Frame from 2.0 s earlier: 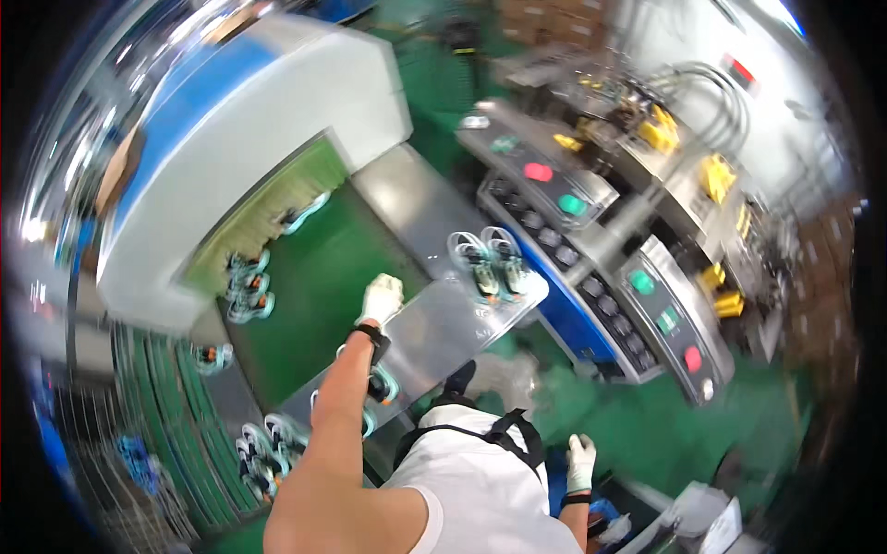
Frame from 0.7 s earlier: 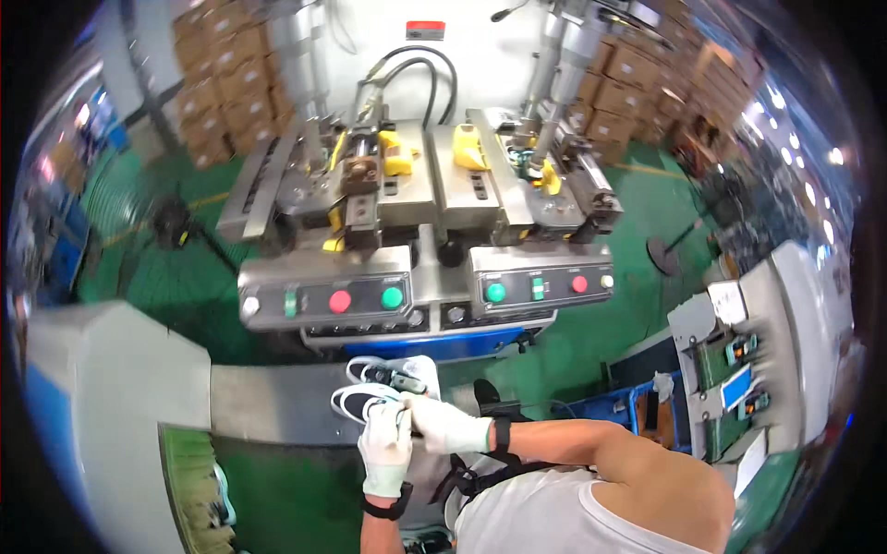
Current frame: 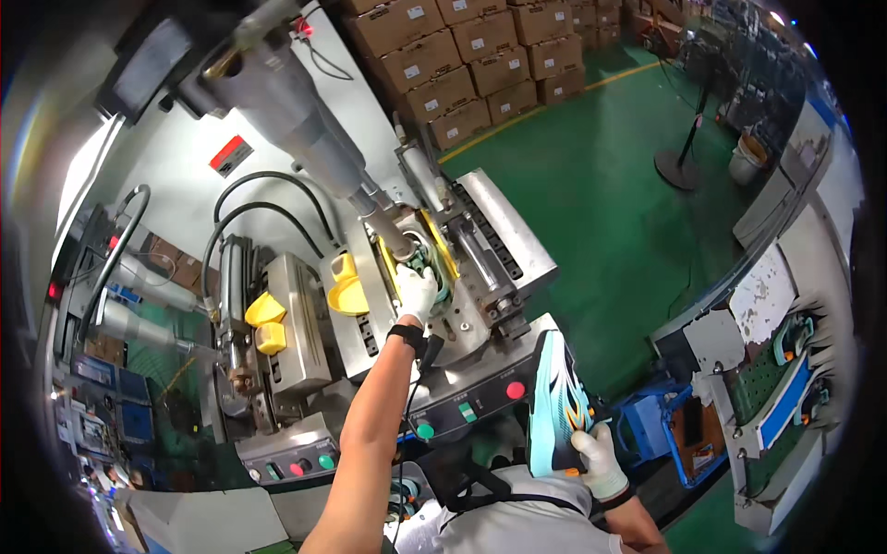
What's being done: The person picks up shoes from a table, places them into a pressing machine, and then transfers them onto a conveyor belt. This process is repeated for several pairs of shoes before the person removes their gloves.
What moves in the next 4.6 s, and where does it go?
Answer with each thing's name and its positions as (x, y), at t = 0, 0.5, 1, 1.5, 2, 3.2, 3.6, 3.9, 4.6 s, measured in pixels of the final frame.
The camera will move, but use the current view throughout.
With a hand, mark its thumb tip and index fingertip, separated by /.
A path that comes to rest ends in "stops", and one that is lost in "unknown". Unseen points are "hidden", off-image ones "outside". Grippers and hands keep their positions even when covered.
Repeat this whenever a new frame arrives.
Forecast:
black and turquoise sneaker: (559, 409) (508, 358) (413, 262) (424, 260) (378, 312) hidden (407, 232) stops
black and turquoise sneaker: (424, 270) (412, 290) (380, 530) (403, 539) (388, 541) (387, 530) stops
black and turquoise sneaker: outside outside outside outside outside outside outside (335, 541) (324, 423)
left hand: (429, 271)/(411, 262) (389, 311)/(393, 307) outside/(381, 550) (424, 548)/outside (423, 527)/(407, 542) outside outside (322, 525)/(323, 504) (261, 384)/(248, 372)
right hand: (570, 439)/(565, 416) (535, 374)/(533, 361) (425, 250)/(439, 243) (429, 260)/(446, 248) (395, 317)/(395, 290) (377, 513)/(361, 500) (359, 540)/(362, 523) (353, 517)/(349, 527) (368, 446)/(355, 415)

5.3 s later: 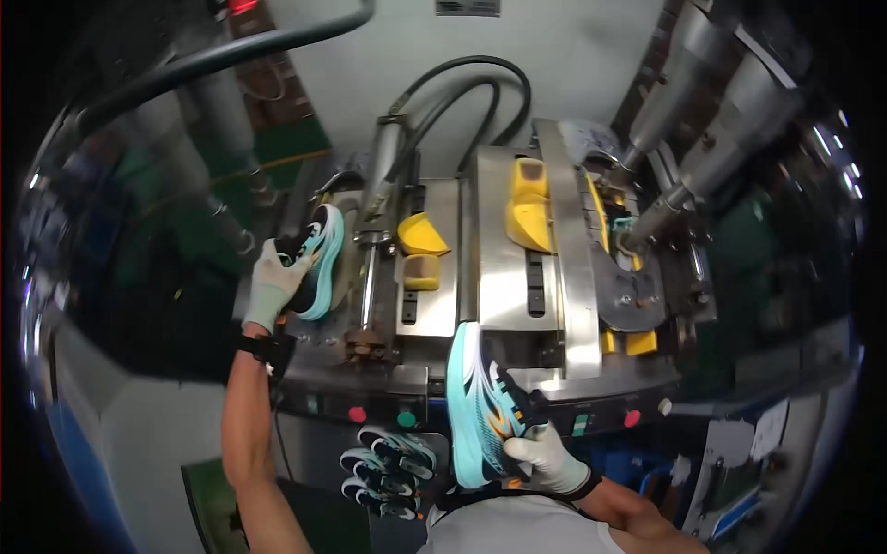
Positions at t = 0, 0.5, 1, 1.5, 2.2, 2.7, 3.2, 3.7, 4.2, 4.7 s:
black and turquoise sneaker: (380, 497) (380, 497) (380, 497) (380, 497) (372, 506) (561, 521) (719, 545) (736, 529) stops
black and turquoise sneaker: (488, 406) (315, 272) (343, 261) (282, 312) (282, 312) hidden hidden hidden hidden hidden
black and turquoise sneaker: (313, 260) (318, 509) (381, 538) (366, 509) (355, 547) (514, 504) (734, 487) (750, 472) stops
left hand: (307, 260)/(285, 249) (325, 516)/(305, 518) (405, 534)/(389, 545) (394, 504)/(377, 513) (370, 553)/(360, 550) (496, 523)/(500, 494) (714, 503)/(732, 477) (708, 512)/(705, 505) (597, 483)/(611, 475) (466, 553)/(492, 550)
right hand: (504, 445)/(488, 419) (311, 246)/(316, 249) (343, 275)/(346, 266) (415, 419)/(397, 381) (373, 511)/(381, 480) (564, 524)/(574, 499) (717, 542)/(719, 550) (771, 493)/(775, 478) (674, 508)/(687, 495) outside

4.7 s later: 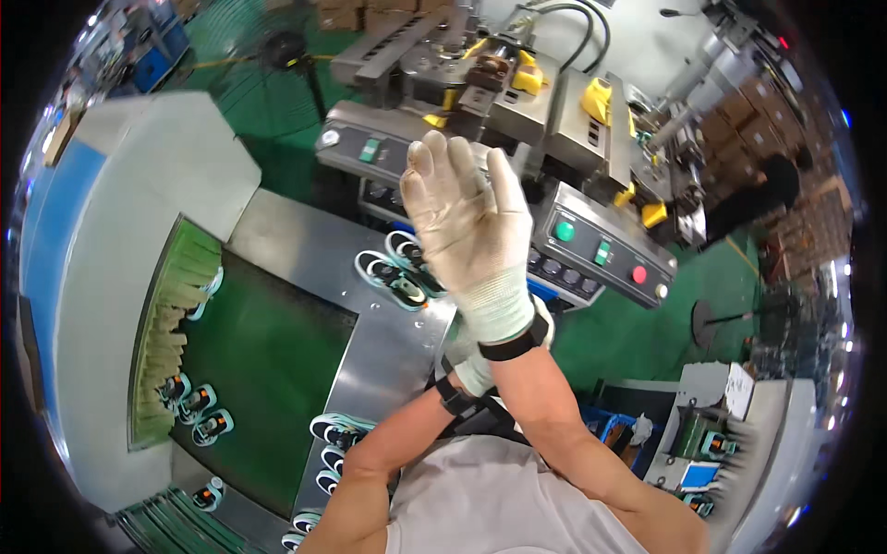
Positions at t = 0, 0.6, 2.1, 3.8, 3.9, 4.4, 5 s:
black and turquoise sneaker: (633, 158) (633, 158) (633, 158) (365, 308) (376, 299) stops
black and turquoise sneaker: (212, 427) (212, 427) (619, 310) (641, 161) stops
black and turquoise sneaker: (205, 292) (205, 292) (205, 292) (205, 292) (205, 292) (212, 287) (318, 343)
left hand: (518, 303)/(537, 320) (241, 391)/(231, 398) (643, 180)/(636, 162) (417, 315)/(380, 318) (415, 317)/(383, 310) (210, 294)/(204, 277) (321, 351)/(307, 356)
right hand: (504, 152)/(466, 146) (450, 306)/(448, 293) (658, 330)/(640, 331) (568, 210)/(580, 189) (538, 277)/(545, 235) (573, 343)/(582, 323) (463, 324)/(466, 320)

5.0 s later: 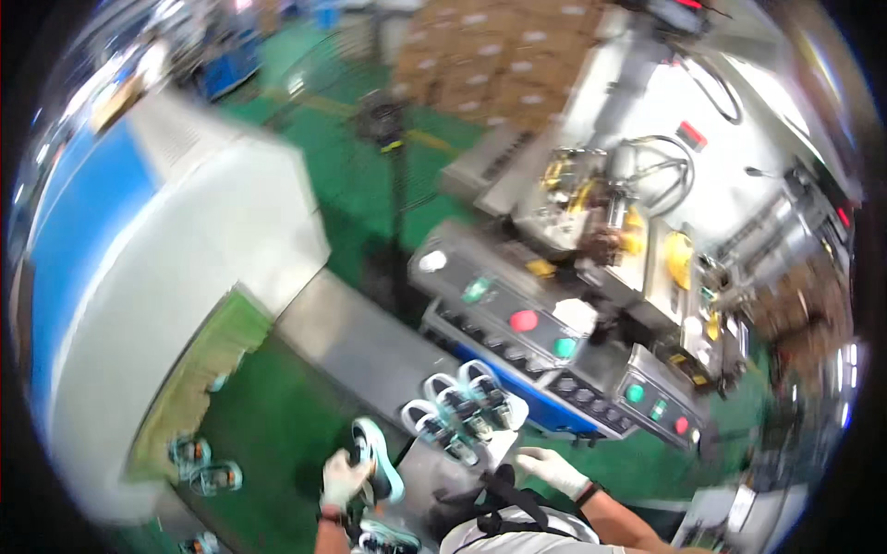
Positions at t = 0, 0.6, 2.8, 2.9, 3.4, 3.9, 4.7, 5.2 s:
black and turquoise sneaker: hidden (619, 210) (412, 455) (424, 420) (419, 449) (417, 456) (392, 480) (380, 471)
black and turquoise sneaker: (374, 460) (653, 377) (548, 212) (593, 204) (550, 214) (538, 221) (561, 186) (561, 186)
left hand: (372, 463)/(352, 462) (562, 358)/(556, 336) (417, 473)/(402, 482) (420, 472)/(396, 476) (425, 475)/(404, 472) (432, 477)/(409, 475) (422, 481)/(414, 478) (378, 485)/(364, 481)
right hand: (521, 462)/(519, 454) (611, 390)/(591, 384) (539, 205)/(542, 204) (541, 206)/(540, 206) (546, 204)/(548, 208) (532, 213)/(537, 215) (484, 406)/(480, 366) (445, 442)/(464, 421)

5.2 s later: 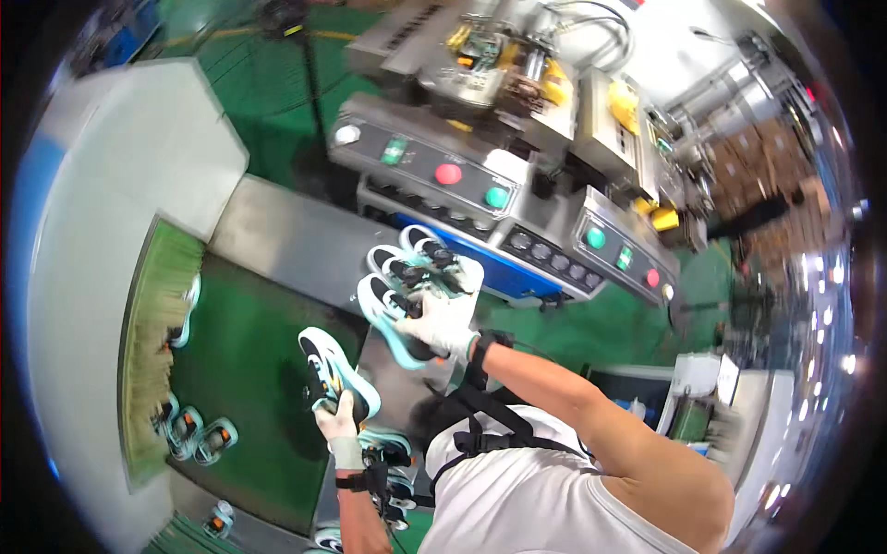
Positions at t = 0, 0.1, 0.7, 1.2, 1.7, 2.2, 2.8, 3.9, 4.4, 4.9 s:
black and turquoise sneaker: (395, 320) (436, 319) (693, 458) (693, 489) (738, 437) (738, 437) (738, 437) (738, 437) (738, 437) hidden
black and turquoise sneaker: (337, 374) (378, 342) (695, 422) (719, 440) hidden hidden hidden (733, 417) (733, 417) hidden
black and turquoise sneaker: hidden hidden hidden hidden hidden hidden hidden (630, 172) (665, 194) (422, 330)
black and turquoise sneaker: (215, 442) (215, 442) (215, 442) (215, 442) (215, 442) (215, 442) (274, 407) (679, 320) (666, 199) (626, 174)
left hand: (346, 394)/(333, 393) (374, 372)/(355, 366) (648, 418)/(662, 396) (693, 439)/(705, 421) (508, 345)/(502, 329) (238, 446)/(220, 464) (290, 403)/(280, 400) (611, 172)/(602, 158) (613, 208)/(609, 199) (391, 375)/(376, 367)
right hand: (401, 324)/(417, 297) (437, 328)/(446, 305) (667, 460)/(660, 463) (679, 482)/(673, 501) (613, 375)/(610, 366) (549, 362)/(554, 352) (434, 373)/(425, 327) (679, 337)/(667, 326) (670, 197)/(665, 193) (607, 161)/(605, 167)

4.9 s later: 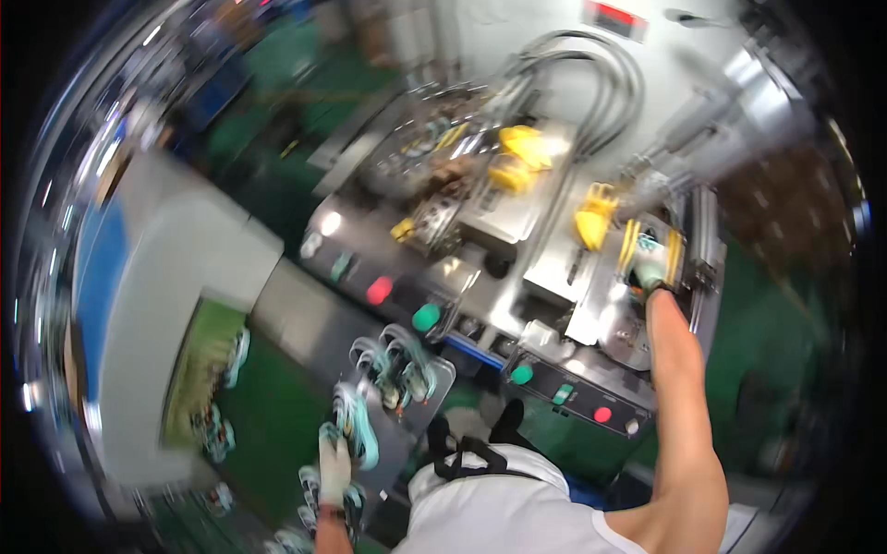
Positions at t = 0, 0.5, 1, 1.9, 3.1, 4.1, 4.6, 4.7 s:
black and turquoise sneaker: (352, 424) (356, 404) stops
black and turquoise sneaker: hidden hidden hidden hidden (403, 152) (430, 159) (302, 314) (299, 359)
black and turquoise sneaker: (647, 255) (668, 248) stops
black and turquoise sneaker: (236, 357) (236, 357) (235, 361) (358, 428) (502, 325) (512, 318) (417, 176) (423, 176)
left hand: (333, 449)/(328, 440) (382, 412)/(367, 401) (240, 360)/(230, 351) (338, 430)/(338, 402) (375, 259)/(369, 227) (428, 165)/(413, 148) (310, 343)/(292, 333) (313, 377)/(294, 372)
right hand: (623, 242)/(624, 248) (522, 371)/(534, 338) (564, 446)/(585, 422) (404, 419)/(389, 413) (534, 362)/(519, 335) (519, 349)/(523, 323) (421, 162)/(421, 164) (430, 154)/(433, 156)

